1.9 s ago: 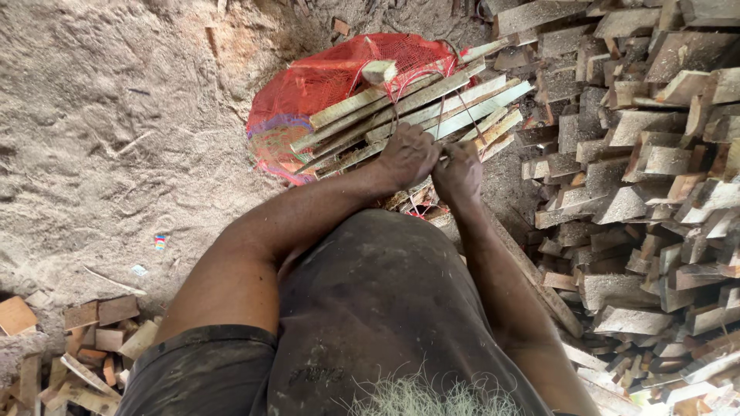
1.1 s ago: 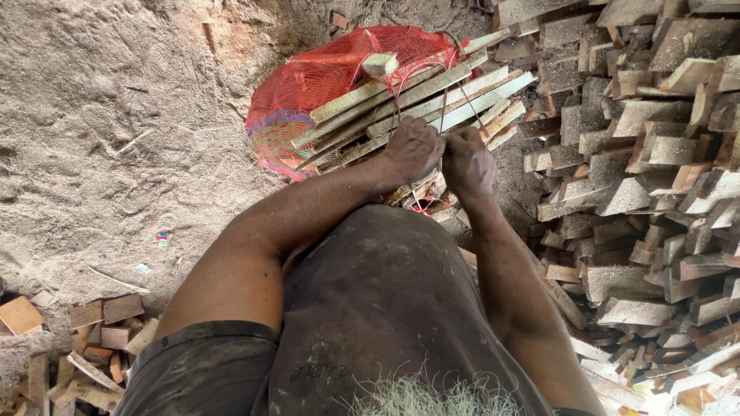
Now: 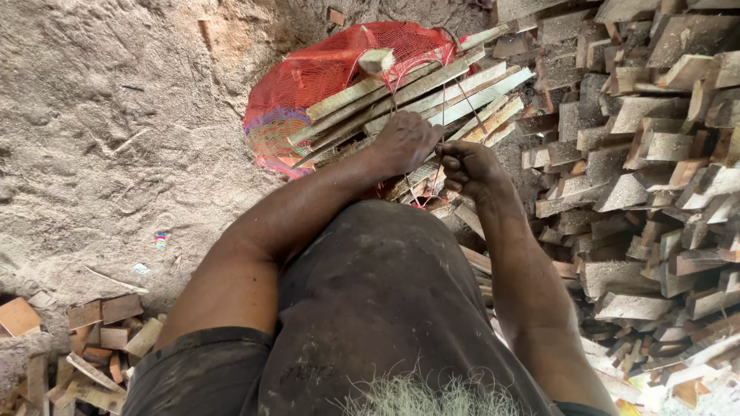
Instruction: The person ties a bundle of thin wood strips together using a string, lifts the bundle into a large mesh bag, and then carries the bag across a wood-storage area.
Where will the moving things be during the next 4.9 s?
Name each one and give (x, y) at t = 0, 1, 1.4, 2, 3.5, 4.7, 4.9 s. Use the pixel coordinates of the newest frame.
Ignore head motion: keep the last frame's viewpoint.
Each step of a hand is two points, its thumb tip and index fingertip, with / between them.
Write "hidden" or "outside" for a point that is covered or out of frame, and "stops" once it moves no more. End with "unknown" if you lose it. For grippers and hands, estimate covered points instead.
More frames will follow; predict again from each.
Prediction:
thin tying string: (442, 144) (443, 145) (443, 141) (442, 144) (430, 153) (417, 172) (426, 161)
left hand: (432, 139)/(428, 138) (434, 158)/(424, 156) (437, 158)/(425, 152) (442, 156)/(437, 148) (414, 169)/(413, 161) (412, 178)/(418, 160) (422, 169)/(417, 163)
right hand: (448, 146)/(443, 155) (460, 150)/(441, 150) (459, 145)/(436, 146) (467, 146)/(434, 150) (443, 163)/(439, 159) (415, 192)/(415, 189) (432, 166)/(433, 167)

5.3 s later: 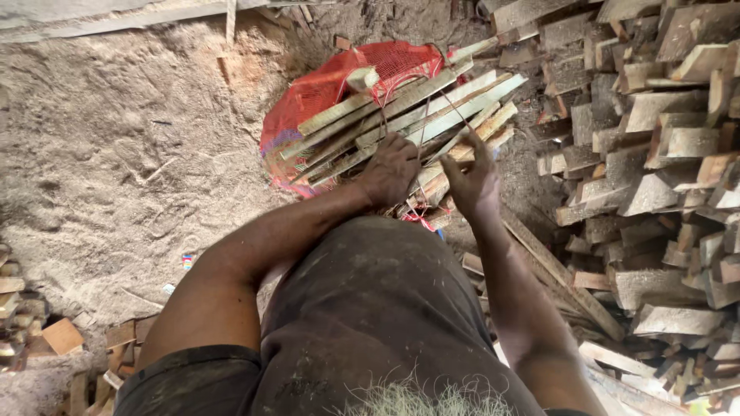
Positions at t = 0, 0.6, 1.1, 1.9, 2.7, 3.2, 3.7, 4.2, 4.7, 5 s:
right hand: (447, 153)/(456, 142) (427, 153)/(427, 152) (419, 172)/(420, 158) (426, 171)/(421, 162) (421, 152)/(421, 153) (416, 153)/(417, 154) (416, 156)/(413, 160) (417, 152)/(415, 157) (414, 157)/(415, 164) (417, 160)/(415, 164)

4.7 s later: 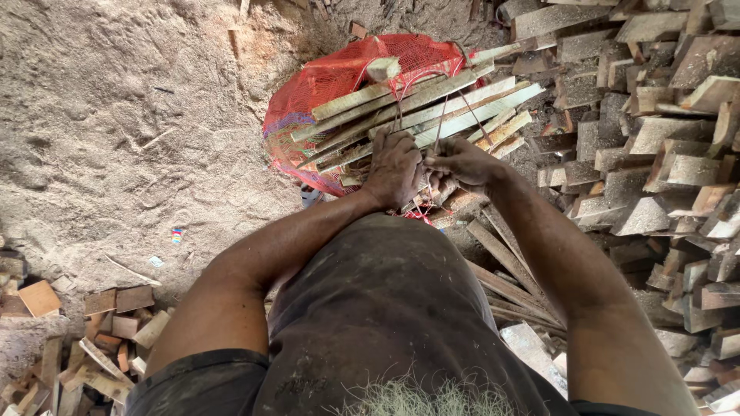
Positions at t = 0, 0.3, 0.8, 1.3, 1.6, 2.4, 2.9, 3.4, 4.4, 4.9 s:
red mesh bag of wood strips: (390, 114) (390, 114) (390, 114) (390, 114) (390, 114) (390, 114) (390, 114) (390, 114) (360, 122) (352, 116)
thin tying string: (431, 156) (431, 156) (426, 156) (428, 153) (430, 157) (430, 165) (431, 164) (427, 173) hidden hidden
left hand: (422, 169)/(416, 164) (422, 167)/(417, 161) (421, 169)/(417, 164) (421, 166)/(416, 164) (420, 168)/(417, 165) (421, 165)/(418, 156) (425, 167)/(419, 159) (426, 158)/(418, 163) (401, 177)/(397, 170) (321, 211)/(316, 202)
right hand: (426, 158)/(426, 165) (428, 161)/(426, 165) (430, 163)/(432, 148) (437, 157)/(445, 135) (434, 169)/(454, 137) (442, 184)/(447, 165) (431, 174)/(430, 168) (431, 187)/(431, 190) (419, 182)/(422, 176) (402, 148)/(403, 127)

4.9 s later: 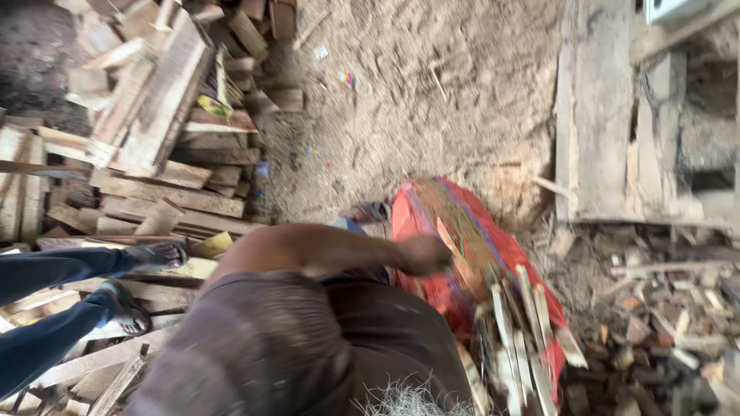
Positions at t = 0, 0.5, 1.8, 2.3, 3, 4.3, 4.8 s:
red mesh bag of wood strips: (486, 283) (480, 298) (486, 327) (478, 319) (441, 276) (355, 205) (344, 221)
thin tying string: hidden hidden (465, 343) (477, 313) (442, 274) (361, 179) (344, 230)
left hand: (443, 274)/(446, 267) (407, 184)/(404, 183) (582, 211)/(580, 207) (559, 346)/(553, 340) (525, 327)/(523, 322) (457, 274)/(447, 271) (423, 239)/(412, 239)
right hand: (492, 349)/(506, 348) (482, 361)/(507, 365) (437, 391)/(439, 398) (446, 367)/(444, 376) (370, 301)/(363, 320) (363, 121)/(340, 123) (331, 172)/(310, 173)

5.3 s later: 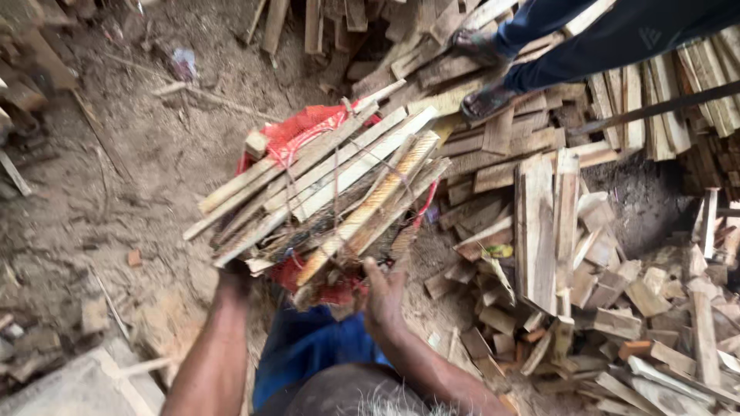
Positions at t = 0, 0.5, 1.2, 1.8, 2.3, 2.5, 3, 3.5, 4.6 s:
red mesh bag of wood strips: (330, 196) (334, 147) (381, 120) (393, 118) (403, 133) (408, 140) (398, 112) (384, 103) (385, 131)
thin tying string: (338, 208) (347, 134) (431, 62) (457, 46) (447, 51) (442, 53) (430, 58) (435, 24) hidden
left hand: (256, 227)/(261, 217) (264, 191)/(263, 182) (348, 110)/(339, 93) (386, 78)/(370, 77) (413, 138)/(394, 120) (406, 149)/(387, 124) (363, 121)/(348, 100) (388, 88)/(363, 70) (223, 237)/(216, 243)
right hand: (369, 262)/(400, 243) (387, 190)/(418, 160) (478, 100)/(486, 91) (496, 90)/(501, 83) (512, 116)/(515, 115) (509, 125)/(516, 123) (480, 104)/(497, 95) (495, 60)/(499, 62) (389, 230)/(383, 239)

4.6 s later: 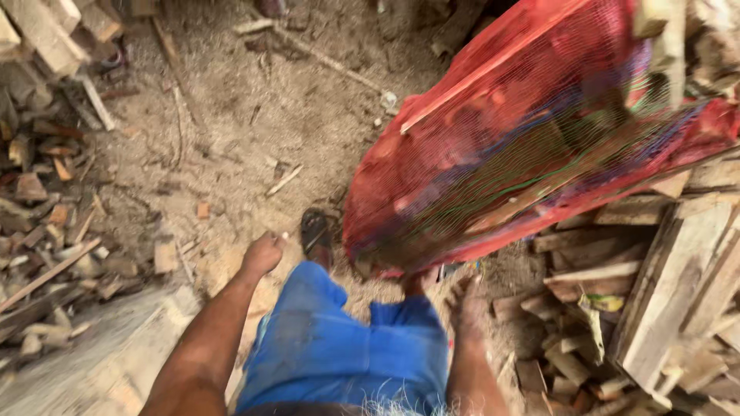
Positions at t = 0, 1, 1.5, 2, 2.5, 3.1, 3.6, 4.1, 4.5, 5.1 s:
left hand: (286, 234)/(278, 235) (339, 171)/(339, 179) (304, 257)/(288, 252) (411, 329)/(400, 297) (356, 325)/(350, 298) (400, 358)/(390, 336) outside outside outside outside
right hand: (480, 275)/(466, 274) (428, 267)/(418, 263) (482, 337)/(473, 333) outside outside outside outside outside outside outside

